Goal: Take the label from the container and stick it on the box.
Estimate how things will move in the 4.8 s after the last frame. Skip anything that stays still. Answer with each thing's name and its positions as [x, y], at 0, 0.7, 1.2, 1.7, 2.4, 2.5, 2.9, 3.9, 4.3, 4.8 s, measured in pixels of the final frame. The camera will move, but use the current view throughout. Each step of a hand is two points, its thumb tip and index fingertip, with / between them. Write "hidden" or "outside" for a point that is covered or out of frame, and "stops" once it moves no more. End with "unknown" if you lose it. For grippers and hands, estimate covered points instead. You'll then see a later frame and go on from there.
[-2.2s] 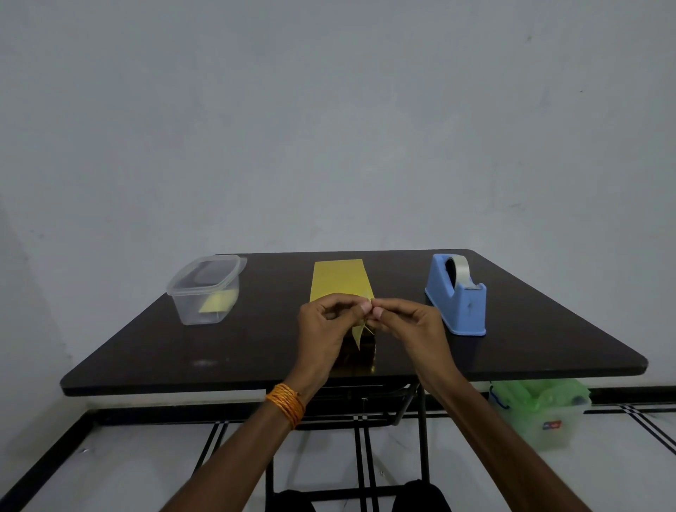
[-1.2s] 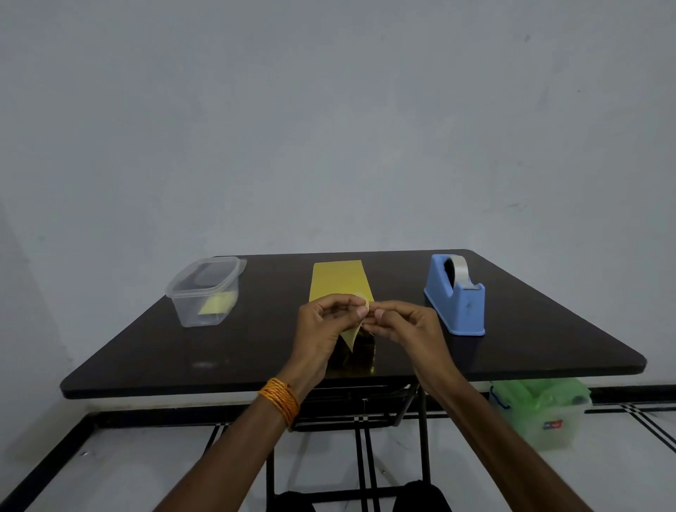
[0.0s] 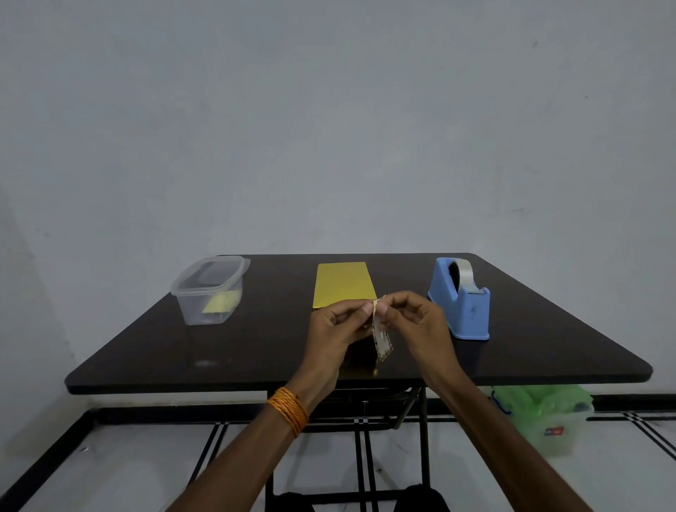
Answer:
white label with decorative border: [381, 334] [383, 335] [382, 336] [386, 337] [385, 335] [385, 335] [388, 337] [390, 335] [395, 337] [371, 325]
pale yellow backing paper: [377, 329] [379, 332] [378, 333] [384, 335] [382, 334] [382, 334] [383, 335] [385, 335] [390, 333] [363, 314]
left hand: [371, 307]/[377, 304] [372, 310]/[382, 307] [372, 311]/[381, 307] [377, 317]/[388, 312] [370, 312]/[386, 308] [369, 313]/[386, 308] [371, 312]/[388, 307] [374, 315]/[387, 301] [375, 306]/[391, 306] [355, 303]/[361, 309]

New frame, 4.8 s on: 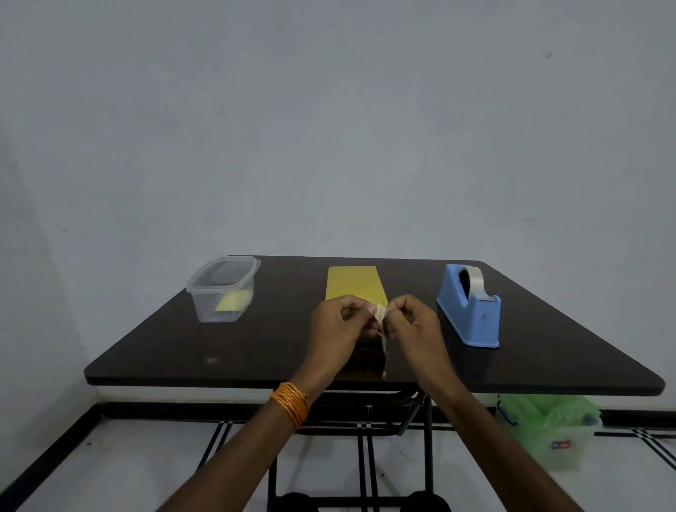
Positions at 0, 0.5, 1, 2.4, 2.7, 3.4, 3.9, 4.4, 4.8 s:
white label with decorative border: [384, 328] [380, 293] [362, 290] [354, 255] [357, 249] [354, 270] stops
pale yellow backing paper: [380, 317] [272, 314] [279, 316] stops
left hand: [370, 306]/[375, 313] [249, 306]/[252, 313] [253, 301]/[251, 304] [336, 255]/[332, 253] [340, 248]/[338, 248] [340, 267]/[335, 262] [336, 272]/[343, 267] [342, 269]/[343, 267] [353, 270]/[346, 268]
right hand: [388, 313]/[385, 322] [404, 283]/[398, 288] [384, 278]/[380, 283] [370, 253]/[370, 253] [369, 249]/[371, 254] [365, 265]/[368, 270] [364, 269]/[365, 271] [368, 270]/[368, 272] [362, 269]/[373, 272]

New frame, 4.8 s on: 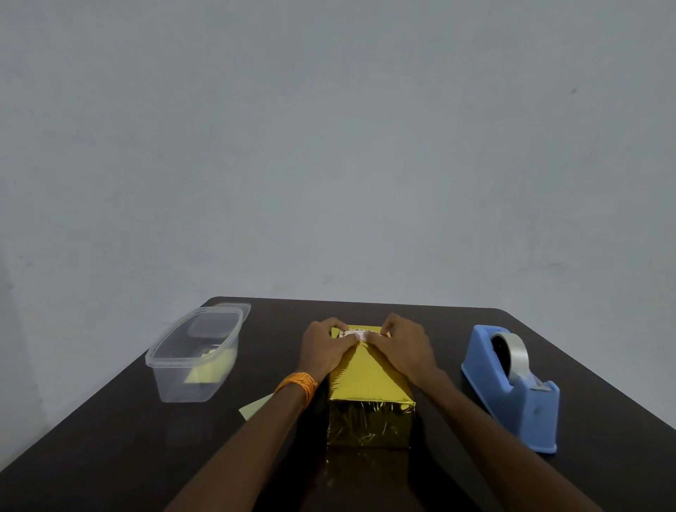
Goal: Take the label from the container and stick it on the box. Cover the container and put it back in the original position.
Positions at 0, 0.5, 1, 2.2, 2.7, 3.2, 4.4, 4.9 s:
clear plastic lid: [221, 319] [221, 319] [221, 319] [221, 319] [221, 319] [216, 324] [211, 305] [200, 334]
left hand: [358, 333]/[350, 329] [338, 329]/[342, 328] [343, 331]/[344, 321] [171, 259]/[181, 263] [204, 320]/[194, 333] [205, 333]/[203, 333] [184, 294]/[189, 292] [166, 326]/[170, 320]
right hand: [369, 331]/[383, 334] [390, 332]/[382, 335] [382, 331]/[371, 332] [264, 294]/[265, 302] [240, 317]/[240, 320] [251, 315]/[245, 315] [238, 302]/[247, 293] [238, 320]/[233, 318]

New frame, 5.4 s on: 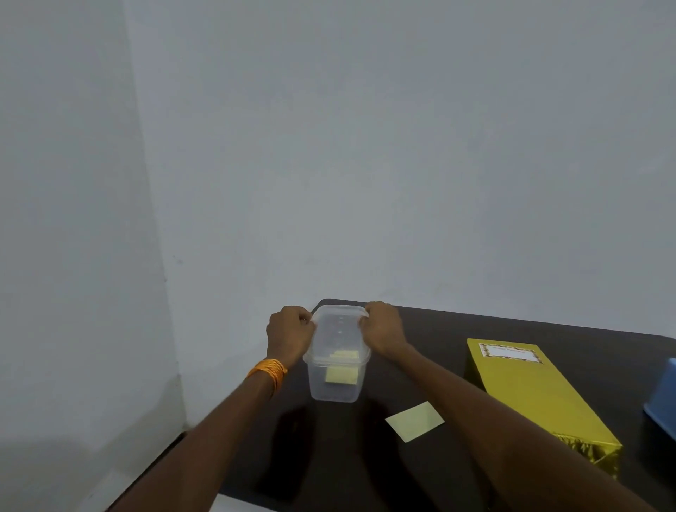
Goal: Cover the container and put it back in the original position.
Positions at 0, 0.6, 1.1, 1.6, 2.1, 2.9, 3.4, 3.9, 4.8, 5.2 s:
clear plastic container: [337, 367] [338, 371] [336, 370] [334, 370] [333, 372] [337, 363] [329, 341] [331, 325] stops
clear plastic lid: [338, 334] [339, 335] [338, 335] [336, 335] [335, 335] [336, 334] [329, 315] [331, 303] stops
blue tape dispenser: [664, 401] [664, 401] [664, 401] [664, 401] [664, 401] [664, 401] [664, 401] [664, 401] [664, 401] outside
left hand: [310, 318]/[312, 319] [315, 317]/[312, 316] [314, 325]/[314, 320] [315, 323]/[314, 320] [324, 318]/[319, 309] [338, 379]/[320, 346] [324, 356]/[308, 333] [323, 344]/[314, 327] [669, 361]/[648, 342] outside
right hand: [363, 316]/[365, 323] [369, 326]/[369, 323] [364, 326]/[362, 321] [345, 331]/[367, 319] [342, 331]/[364, 319] [354, 328]/[368, 341] [325, 358]/[333, 350] [325, 339]/[341, 334] outside outside

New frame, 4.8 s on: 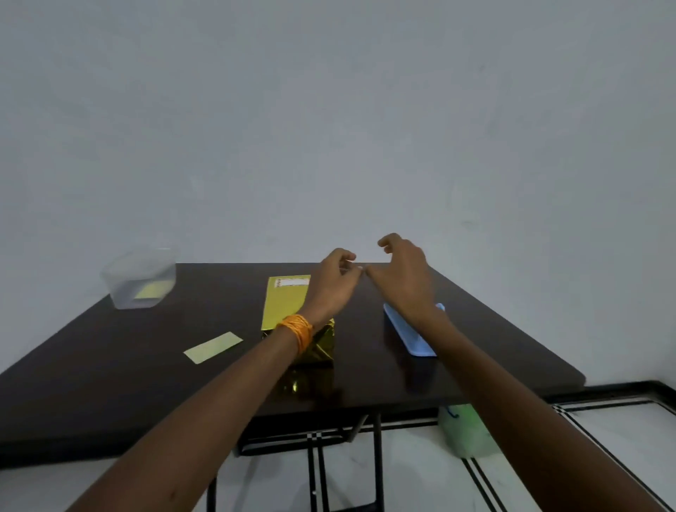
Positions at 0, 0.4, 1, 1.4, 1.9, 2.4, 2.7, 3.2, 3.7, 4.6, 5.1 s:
white label with decorative border: [293, 282] [293, 282] [293, 282] [293, 282] [293, 282] [293, 282] [295, 277] [295, 257] [292, 247] stops
blue tape dispenser: [413, 329] [410, 312] [453, 307] [465, 305] stops
gold gift-wrapped box: [288, 312] [288, 312] [288, 312] [288, 312] [288, 312] [296, 317] [298, 311] [298, 282] [294, 269] stops
left hand: [360, 265]/[356, 256] [399, 305]/[392, 312] [456, 306]/[444, 319] [470, 302]/[459, 312] [382, 262]/[380, 254] [282, 296]/[273, 305] [286, 294]/[281, 300] [288, 269]/[284, 275] [286, 258]/[281, 259] [213, 335]/[209, 319] [208, 340]/[217, 340]
right hand: [365, 265]/[380, 244] [405, 327]/[427, 311] [457, 317]/[466, 311] [468, 317]/[480, 312] [409, 277]/[423, 262] [307, 301]/[321, 294] [306, 299]/[314, 295] [304, 271]/[307, 271] [297, 259]/[303, 255] [247, 313]/[249, 305] [228, 342]/[223, 346]

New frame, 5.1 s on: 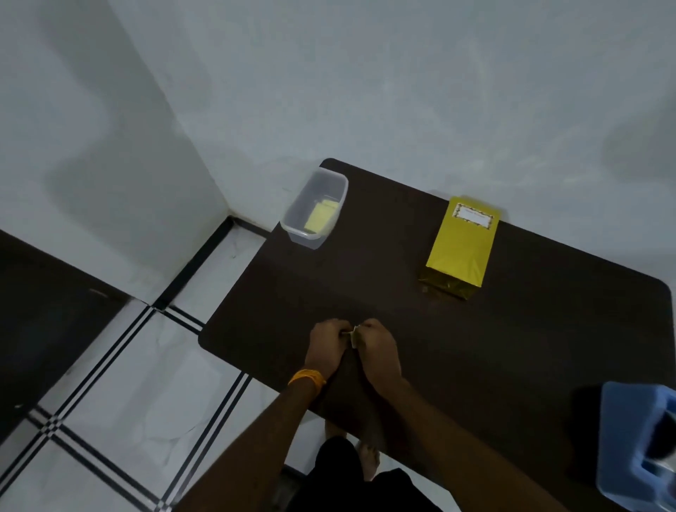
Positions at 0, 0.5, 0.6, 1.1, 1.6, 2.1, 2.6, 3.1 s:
pale yellow backing paper: [353, 337] [453, 296] [495, 294] outside outside outside outside [663, 408]
left hand: [346, 334]/[353, 335] [455, 298]/[459, 298] [488, 300]/[499, 293] outside outside outside outside [667, 411]/[669, 404]
right hand: [360, 339]/[356, 341] [456, 299]/[455, 296] [495, 301]/[504, 294] outside outside outside outside [674, 412]/[674, 409]

